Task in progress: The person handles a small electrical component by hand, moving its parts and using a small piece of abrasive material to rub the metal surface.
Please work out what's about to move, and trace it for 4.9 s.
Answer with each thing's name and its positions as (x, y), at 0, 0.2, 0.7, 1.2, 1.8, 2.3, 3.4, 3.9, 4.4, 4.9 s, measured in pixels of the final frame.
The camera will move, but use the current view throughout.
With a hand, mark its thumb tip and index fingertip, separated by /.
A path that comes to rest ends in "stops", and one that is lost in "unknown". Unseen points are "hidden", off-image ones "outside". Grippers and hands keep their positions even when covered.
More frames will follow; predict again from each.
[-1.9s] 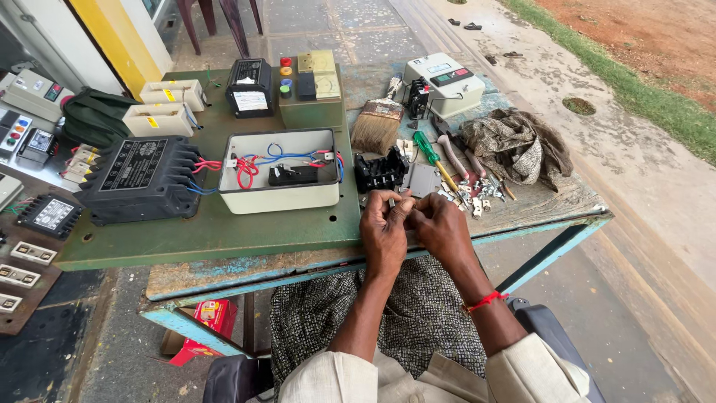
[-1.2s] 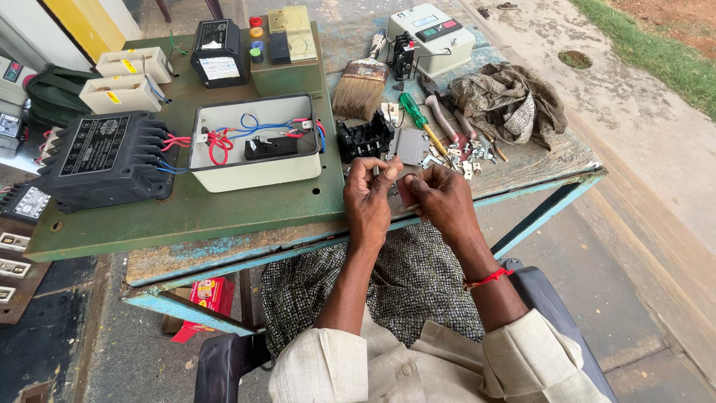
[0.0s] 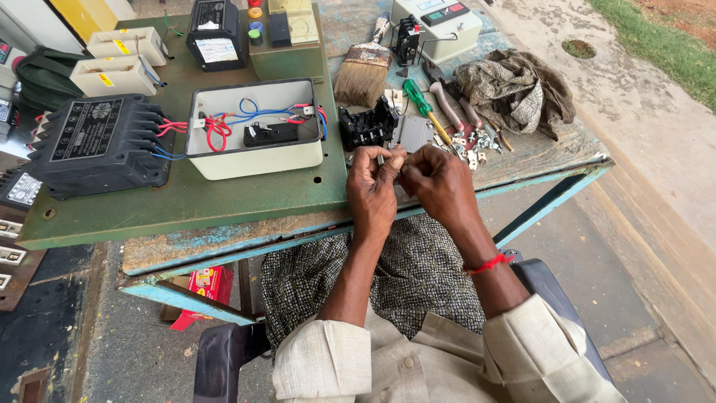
small dark contact carrier with metal contacts: (380, 160) (378, 161) (381, 161) (379, 160) (381, 160) (382, 163) (399, 172) (403, 166) (431, 166) (406, 166)
small piece of reddish sandpaper: (402, 179) (400, 182) (401, 182) hidden hidden hidden (436, 173) (434, 166) (451, 140) (445, 164)
left hand: (397, 158)/(392, 158) (398, 156)/(390, 156) (399, 159)/(392, 158) (397, 158)/(389, 157) (399, 157)/(392, 156) (402, 160)/(392, 158) (380, 156)/(383, 156) (376, 156)/(380, 156) (415, 176)/(424, 156) (416, 181)/(409, 146)
right hand: (407, 168)/(408, 169) (404, 176)/(406, 176) (405, 166)/(408, 169) (403, 177)/(401, 167) (402, 182)/(400, 168) (401, 180)/(401, 171) (441, 174)/(446, 150) (436, 169)/(435, 156) (451, 144)/(454, 131) (449, 154)/(445, 154)

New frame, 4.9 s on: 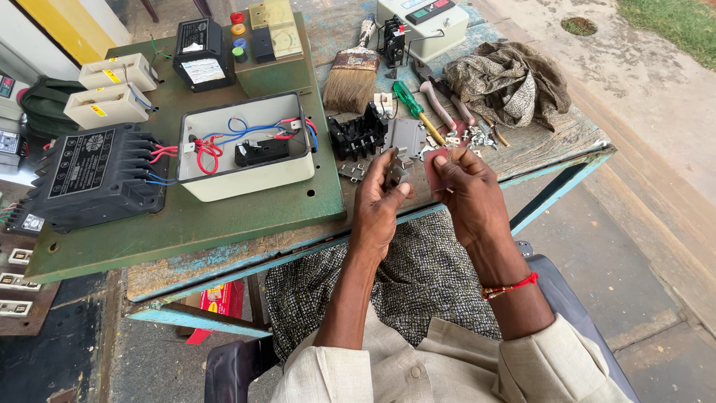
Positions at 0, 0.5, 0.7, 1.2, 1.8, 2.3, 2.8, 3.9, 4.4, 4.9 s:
small piece of reddish sandpaper: (436, 168) (416, 177) (411, 179) stops
left hand: (409, 187)/(400, 151) (402, 180)/(399, 156) (403, 180)/(399, 155) (407, 182)/(403, 159) (402, 183)/(396, 158) (405, 184)/(398, 162) stops
right hand: (440, 158)/(436, 158) (422, 167)/(424, 156) (418, 173)/(411, 168) (416, 176)/(410, 167) (413, 188)/(415, 167) (417, 177)/(413, 169) (418, 175)/(415, 167) (418, 179)/(417, 170) (416, 175)/(417, 166) (419, 172)/(415, 166)

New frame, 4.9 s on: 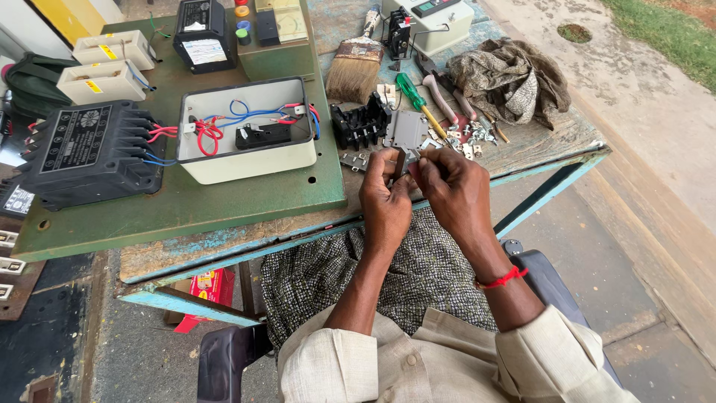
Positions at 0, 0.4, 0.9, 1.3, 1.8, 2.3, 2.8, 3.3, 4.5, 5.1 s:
right hand: (426, 162)/(421, 156) (426, 158)/(426, 140) (426, 158)/(426, 137) (424, 153)/(423, 150) (429, 149)/(425, 154) (426, 159)/(424, 163) (425, 157)/(425, 162) (422, 151)/(419, 157) (423, 155)/(422, 161) (423, 162)/(424, 165)

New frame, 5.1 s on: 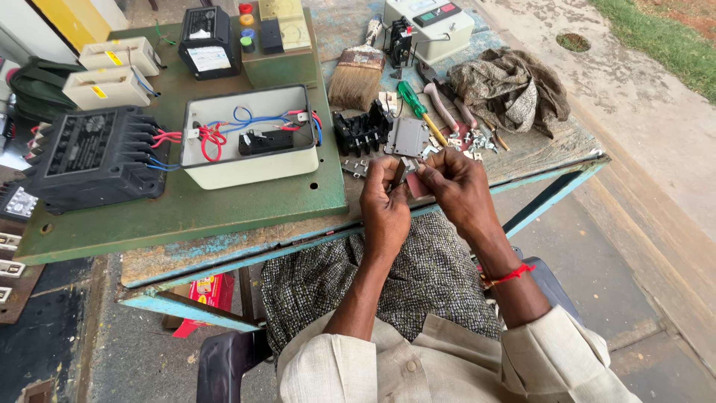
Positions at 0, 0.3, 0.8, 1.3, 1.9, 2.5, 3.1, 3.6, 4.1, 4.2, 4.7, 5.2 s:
small dark contact carrier with metal contacts: (405, 168) (411, 170) (402, 167) (385, 165) (392, 165) (398, 167) stops
small piece of reddish sandpaper: (417, 184) (419, 180) (432, 167) (413, 183) (405, 184) (408, 182) (407, 190) stops
left hand: (408, 181)/(404, 167) (410, 183)/(407, 169) (405, 179)/(399, 158) (387, 168)/(386, 155) (397, 173)/(393, 154) (403, 176)/(401, 156) (401, 177)/(399, 156) (405, 179)/(403, 160) (404, 179)/(402, 158) (404, 178)/(400, 155) (406, 179)/(404, 162) (405, 180)/(402, 163)
right hand: (423, 168)/(423, 171) (422, 160)/(422, 165) (439, 152)/(442, 160) (420, 170)/(422, 179) (410, 168)/(411, 173) (413, 164)/(417, 169) (415, 174)/(419, 180) (414, 167)/(417, 173) (414, 170)/(415, 175) (417, 178)/(421, 182) (416, 172)/(418, 178) (413, 171)/(416, 176)

